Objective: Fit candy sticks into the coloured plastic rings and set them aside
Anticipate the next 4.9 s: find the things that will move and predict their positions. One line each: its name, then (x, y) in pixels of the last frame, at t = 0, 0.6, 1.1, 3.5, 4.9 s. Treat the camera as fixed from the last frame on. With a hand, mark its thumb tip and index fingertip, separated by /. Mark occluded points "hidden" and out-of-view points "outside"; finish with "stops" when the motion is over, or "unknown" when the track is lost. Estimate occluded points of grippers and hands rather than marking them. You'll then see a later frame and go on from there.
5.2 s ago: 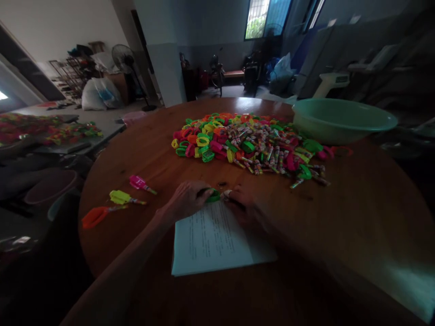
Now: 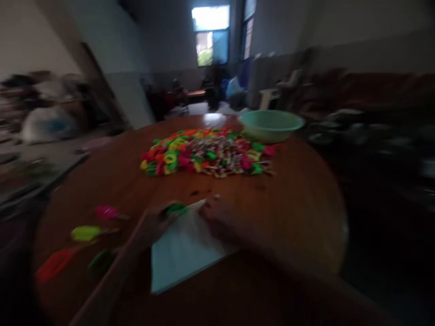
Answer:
right hand: (200, 221)/(201, 218) (189, 217)/(193, 222) (188, 217)/(189, 219) unknown

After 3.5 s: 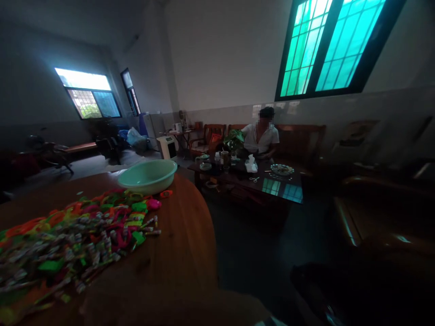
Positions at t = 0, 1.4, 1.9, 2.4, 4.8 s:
wrapped candy stick: hidden (98, 301) (93, 300) (89, 312) outside

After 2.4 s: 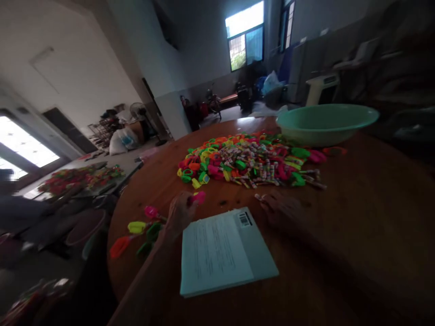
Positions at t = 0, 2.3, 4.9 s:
pink plastic ring: (198, 197) (211, 215) (168, 222)
wrapped candy stick: (259, 197) (229, 214) hidden
yellow plastic ring: hidden (194, 200) (205, 200)
left hand: (196, 199)/(193, 200) (216, 218)/(218, 214) (203, 202)/(201, 205)
right hand: (264, 201)/(263, 202) (227, 219)/(228, 223) unknown

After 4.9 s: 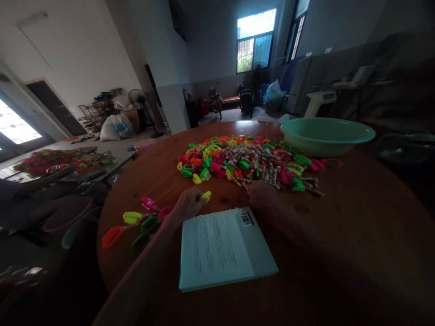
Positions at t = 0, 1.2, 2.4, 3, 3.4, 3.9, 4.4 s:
yellow plastic ring: (206, 196) (210, 206) (211, 211) (212, 211) (212, 210) (170, 201) (173, 198)
wrapped candy stick: hidden (228, 212) (226, 213) (227, 216) (222, 217) (184, 206) hidden
yellow plastic ring: (197, 178) (197, 178) (197, 178) (197, 178) (197, 178) (199, 186) (201, 193)
left hand: (204, 198)/(201, 200) (209, 201)/(208, 203) (211, 209)/(205, 217) (211, 210)/(206, 216) (209, 211)/(207, 217) (168, 197)/(169, 195) (192, 197)/(195, 186)

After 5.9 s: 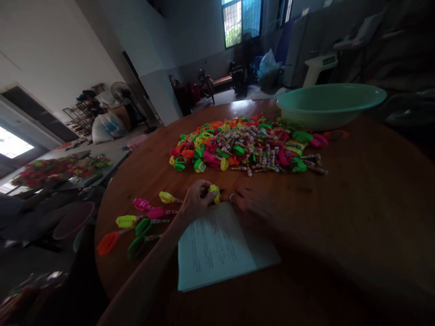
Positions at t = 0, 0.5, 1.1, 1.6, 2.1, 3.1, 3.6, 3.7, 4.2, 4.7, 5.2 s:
yellow plastic ring: (214, 193) (207, 203) (204, 203) (206, 205) (206, 205) hidden hidden (161, 210) stops
wrapped candy stick: (232, 197) (224, 202) (218, 205) (217, 204) (218, 203) (186, 201) hidden hidden hidden hidden hidden
green plastic ring: hidden hidden (195, 167) (195, 167) (195, 167) (194, 165) (206, 177) (207, 184) (210, 190) (206, 189) (210, 203)
wrapped candy stick: hidden hidden hidden hidden hidden hidden hidden hidden (232, 163) (220, 190) (221, 195)
left hand: (217, 192)/(212, 188) (206, 207)/(209, 196) (208, 206)/(212, 199) (212, 208)/(215, 201) (211, 207)/(215, 203) (180, 203)/(180, 206) (185, 197)/(187, 193) (189, 196)/(190, 191) (209, 182)/(202, 192) (200, 191)/(206, 184) (210, 200)/(215, 196)
right hand: (235, 205)/(233, 204) (229, 207)/(231, 210) (224, 210)/(226, 213) (222, 209)/(222, 212) (225, 212)/(221, 213) (201, 177)/(202, 175) (210, 185)/(212, 186) (216, 187)/(220, 189) (237, 177)/(235, 172) (238, 201)/(232, 200) (229, 217)/(234, 216)

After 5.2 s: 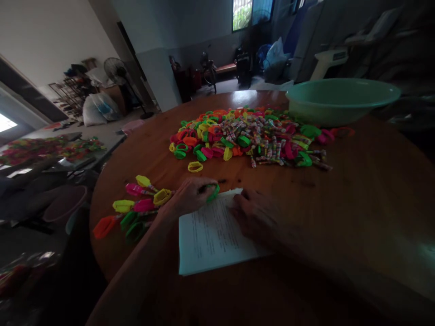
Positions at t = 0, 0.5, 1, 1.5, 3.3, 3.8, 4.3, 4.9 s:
green plastic ring: (213, 192) (217, 183) (210, 193) (206, 195) (205, 192) hidden hidden (163, 193)
wrapped candy stick: (224, 184) (226, 189) (227, 193) (226, 193) hidden (181, 191) (179, 190) (177, 189)
yellow plastic ring: (195, 167) (195, 167) (195, 167) (195, 167) (195, 167) (195, 167) (197, 165) (216, 187)
wrapped candy stick: hidden hidden hidden hidden hidden hidden (251, 167) (234, 187)
left hand: (213, 189)/(219, 185) (219, 187)/(221, 172) (210, 198)/(217, 191) (213, 196)/(217, 191) (207, 194)/(212, 192) (177, 182)/(180, 172) (192, 170)/(196, 163) (218, 192)/(223, 187)
right hand: (232, 207)/(237, 206) (240, 205)/(241, 210) (226, 198)/(227, 203) (227, 198)/(227, 200) unknown

